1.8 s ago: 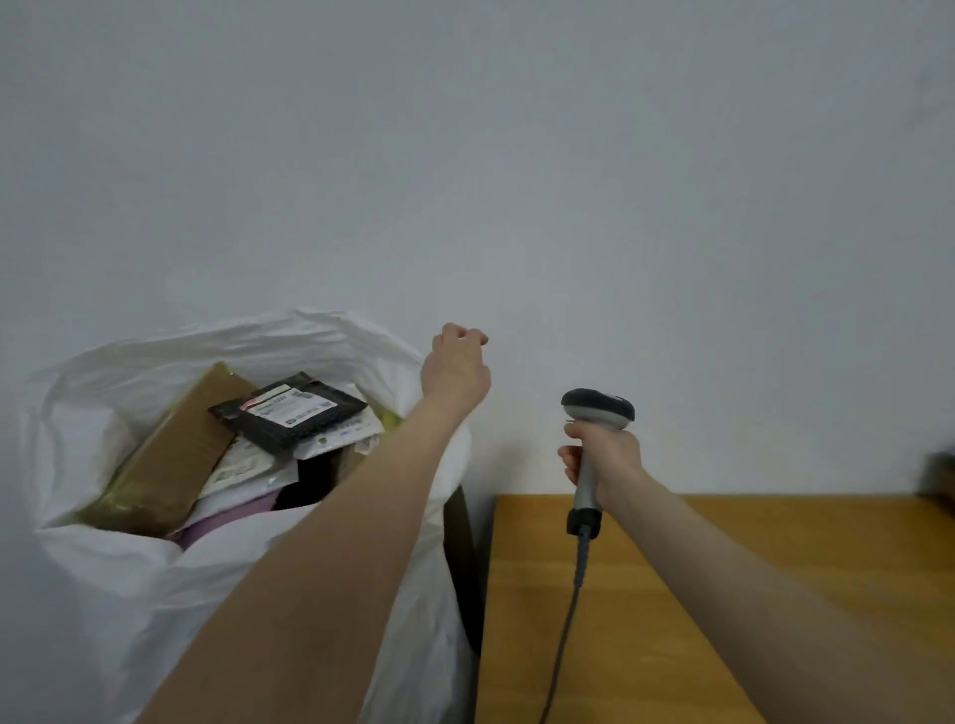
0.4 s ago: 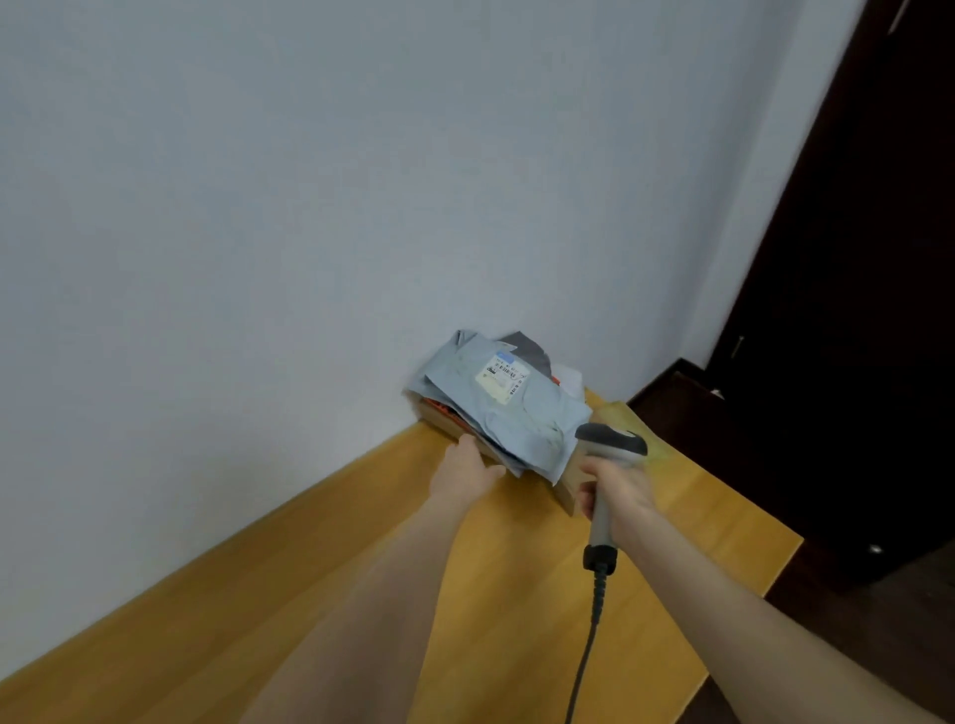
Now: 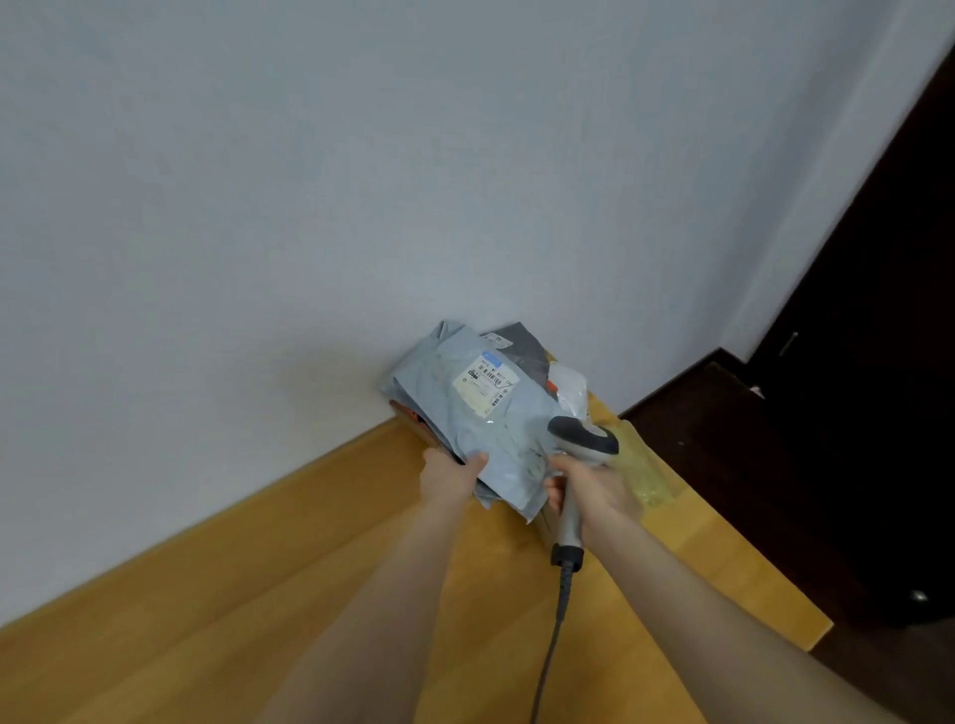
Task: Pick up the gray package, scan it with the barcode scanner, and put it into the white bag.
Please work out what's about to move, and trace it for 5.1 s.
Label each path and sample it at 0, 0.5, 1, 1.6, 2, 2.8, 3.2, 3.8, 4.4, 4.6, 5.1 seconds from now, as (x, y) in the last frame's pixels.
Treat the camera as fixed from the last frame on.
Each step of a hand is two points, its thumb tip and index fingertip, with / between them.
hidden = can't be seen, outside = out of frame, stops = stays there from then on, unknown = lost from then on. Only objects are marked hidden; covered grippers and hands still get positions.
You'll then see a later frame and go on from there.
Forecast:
gray and black barcode scanner: (576, 472) (574, 456) (434, 504) (221, 619) (165, 638) outside outside outside (148, 688) outside hidden
light blue-gray plastic mailer: (477, 413) (478, 424) (322, 540) outside outside (131, 637) (132, 651) (118, 666) outside outside hidden
left hand: (482, 454)/(444, 459) (440, 464)/(437, 465) (263, 543)/(257, 529) (87, 636)/(55, 578) (28, 691)/(54, 619) (35, 659)/(21, 672) (33, 670)/(20, 688) (26, 679)/(10, 700) outside outside unknown
right hand: (548, 462)/(549, 472) (547, 450)/(550, 459) (388, 508)/(406, 495) (201, 677)/(189, 636) (157, 706)/(133, 652) outside outside outside (72, 723)/(127, 674) outside unknown

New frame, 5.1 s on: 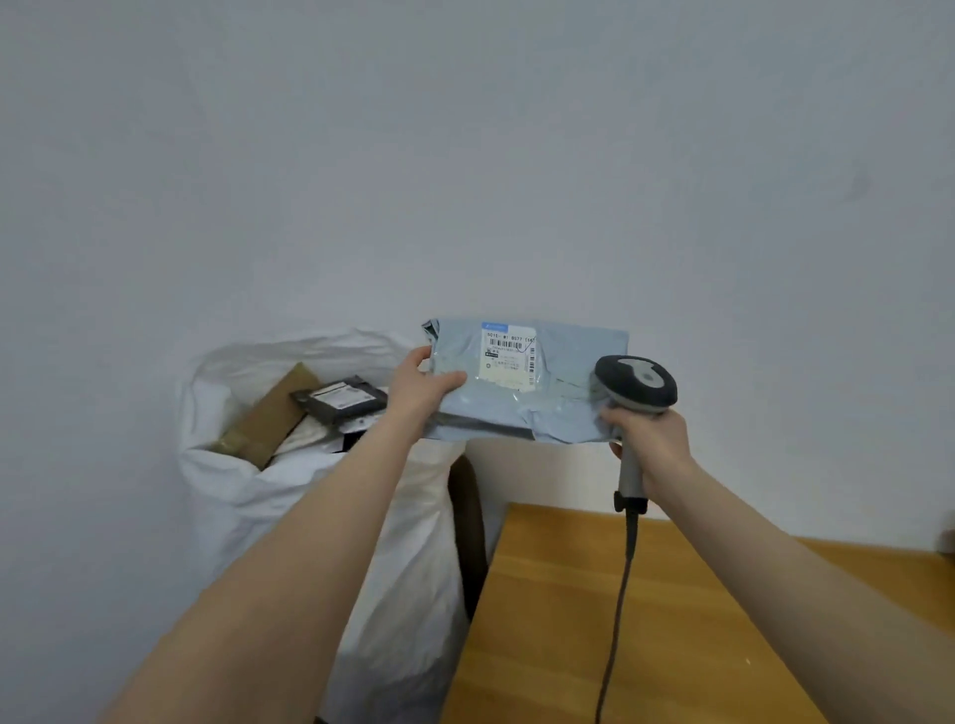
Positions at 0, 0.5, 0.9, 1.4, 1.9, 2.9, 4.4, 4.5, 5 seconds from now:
gray and black barcode scanner: (634, 419) (425, 391) (449, 402) (545, 450) (633, 502) outside (913, 653) (907, 652) (920, 642)
light blue-gray plastic mailer: (525, 379) (283, 378) (316, 383) (341, 375) (334, 403) stops
dark gray plastic mailer: outside outside outside outside outside outside (855, 654) (853, 653) (842, 631)
left hand: (463, 378)/(440, 353) (241, 392)/(209, 386) (307, 394)/(281, 389) (352, 380)/(327, 368) (485, 428)/(487, 397) outside (781, 617)/(744, 615) (800, 617)/(764, 619) (795, 599)/(786, 595)
right hand: (599, 422)/(615, 414) (397, 388)/(410, 385) (425, 398)/(443, 399) (524, 432)/(530, 439) (608, 479)/(610, 487) outside (875, 625)/(888, 642) (870, 624)/(881, 639) (879, 608)/(895, 623)

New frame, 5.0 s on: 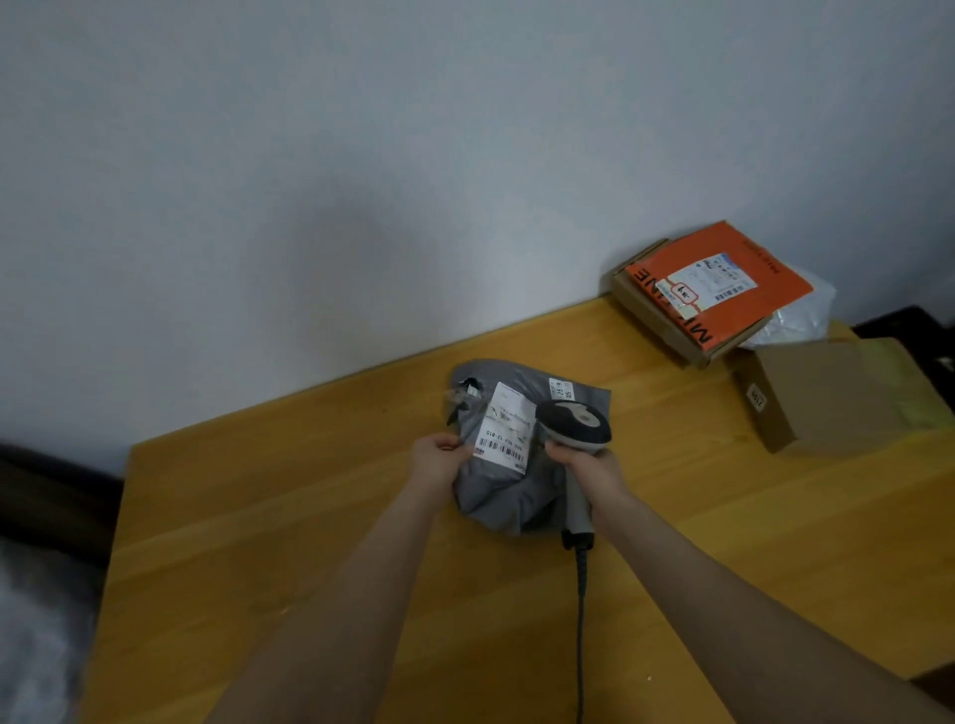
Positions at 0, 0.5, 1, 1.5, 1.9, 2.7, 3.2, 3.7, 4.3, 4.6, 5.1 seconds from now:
gray and black barcode scanner: (576, 460) (602, 530) (625, 603) (642, 627) (630, 622) outside outside outside outside outside outside
dark gray plastic mailer: (524, 443) (509, 408) (508, 411) (503, 414) (485, 428) outside outside outside outside outside hidden
left hand: (472, 448)/(464, 445) (464, 459)/(462, 452) (468, 475)/(469, 473) (464, 482)/(463, 475) (436, 508)/(434, 500) outside unknown
right hand: (539, 443)/(558, 439) (557, 527)/(560, 543) (576, 604)/(586, 623) (586, 629)/(597, 646) (570, 622)/(576, 638) outside outside outside outside outside outside

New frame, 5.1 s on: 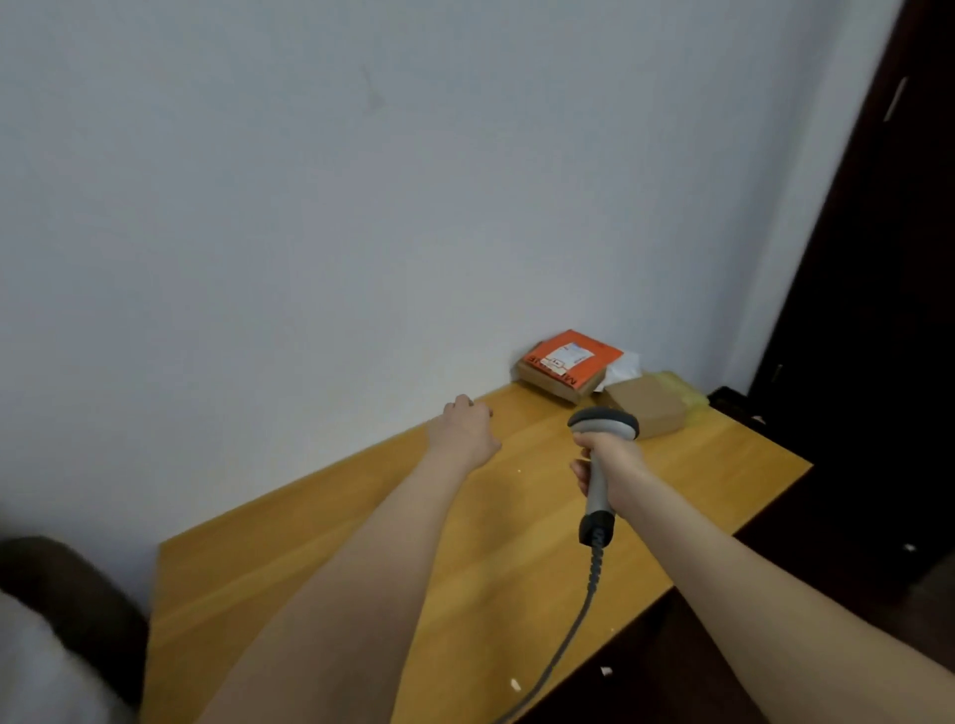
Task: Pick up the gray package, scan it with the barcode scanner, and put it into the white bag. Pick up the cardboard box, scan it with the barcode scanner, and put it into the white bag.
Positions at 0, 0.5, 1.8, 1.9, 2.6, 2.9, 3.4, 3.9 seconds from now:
gray and black barcode scanner: (601, 460) (693, 420) (678, 417) (662, 416) (568, 414) (551, 413) (558, 396) (541, 437)
cardboard box with yellow tape: (651, 403) (651, 403) (606, 444) (594, 446) (494, 431) (480, 437) (472, 417) (467, 417)
left hand: (498, 436)/(487, 406) (604, 415)/(589, 398) (580, 437)/(556, 440) (564, 443)/(542, 440) (444, 419)/(449, 412) (441, 426)/(433, 431) (447, 428)/(428, 422) (445, 437)/(420, 419)
right hand: (571, 440)/(578, 452) (669, 406)/(676, 414) (661, 414)/(662, 420) (645, 415)/(644, 418) (544, 395)/(547, 413) (527, 411)/(530, 412) (538, 394)/(542, 396) (519, 441)/(528, 448)

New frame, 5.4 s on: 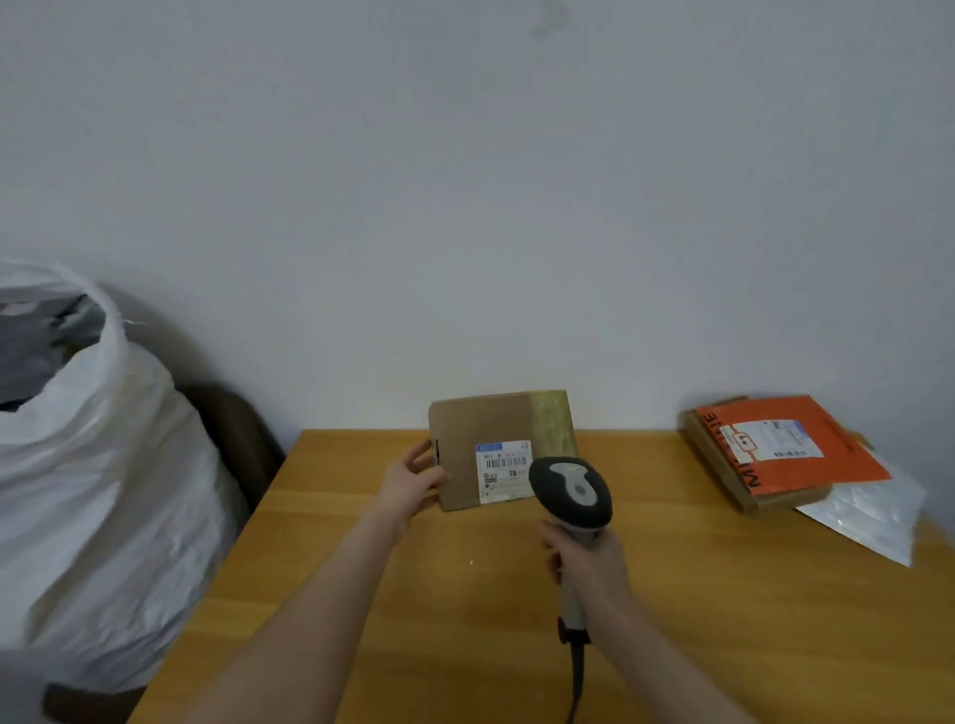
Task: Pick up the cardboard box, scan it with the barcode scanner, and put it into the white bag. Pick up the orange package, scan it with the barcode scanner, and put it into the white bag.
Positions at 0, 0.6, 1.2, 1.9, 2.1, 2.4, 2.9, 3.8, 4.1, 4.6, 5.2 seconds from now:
gray and black barcode scanner: (571, 531) (306, 376) (70, 328) (76, 307) (94, 311) (137, 334) (168, 403) (765, 651) (862, 614) (851, 533) (813, 490)
cardboard box with yellow tape: (503, 448) (259, 357) outside (30, 356) (40, 362) (44, 360) (24, 344) stops
orange MISTINE mailer: (785, 442) (785, 442) (785, 442) (785, 442) (785, 442) (785, 442) (785, 442) (785, 442) (785, 442) (765, 445) (732, 467)
left hand: (449, 478)/(432, 442) (125, 398)/(120, 378) outside outside outside outside (73, 303)/(82, 281) (611, 519)/(618, 486) (697, 516)/(692, 489) (749, 454)/(741, 425) (740, 469)/(709, 431)
right hand: (536, 531)/(543, 531) (269, 381)/(283, 367) (24, 327)/(54, 328) (49, 317)/(61, 305) (71, 317)/(74, 306) (111, 321)/(119, 326) (151, 378)/(156, 388) (738, 593)/(731, 613) (829, 566)/(828, 582) (820, 506)/(820, 515) (781, 468)/(788, 475)

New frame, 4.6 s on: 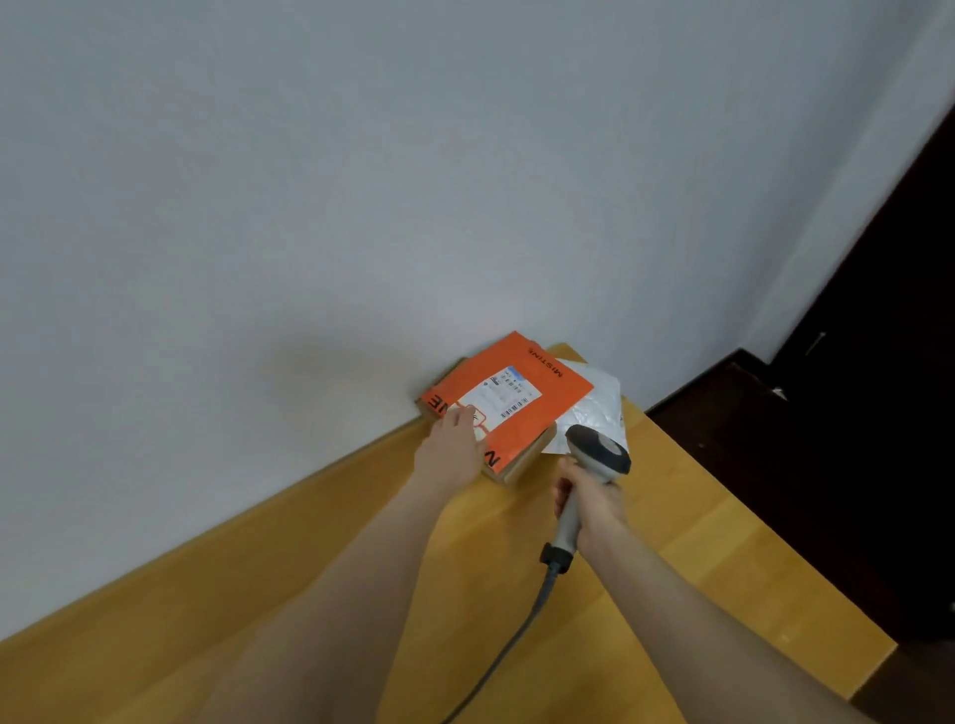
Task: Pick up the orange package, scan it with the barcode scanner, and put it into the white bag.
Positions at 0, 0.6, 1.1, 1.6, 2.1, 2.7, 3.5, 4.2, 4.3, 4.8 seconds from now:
gray and black barcode scanner: (585, 484) (548, 442) (490, 502) (449, 570) (385, 589) outside outside hidden hidden hidden
orange MISTINE mailer: (504, 399) (486, 436) (434, 507) (427, 551) (345, 526) (291, 554) (221, 559) outside outside hidden
left hand: (483, 437)/(468, 405) (486, 447)/(448, 416) (396, 510)/(362, 504) (365, 573)/(334, 562) (238, 601)/(231, 594) (160, 690)/(156, 679) outside unknown
right hand: (555, 467)/(557, 478) (517, 434)/(525, 435) (457, 498)/(469, 492) (413, 571)/(427, 566) (344, 589)/(355, 585) outside outside unknown

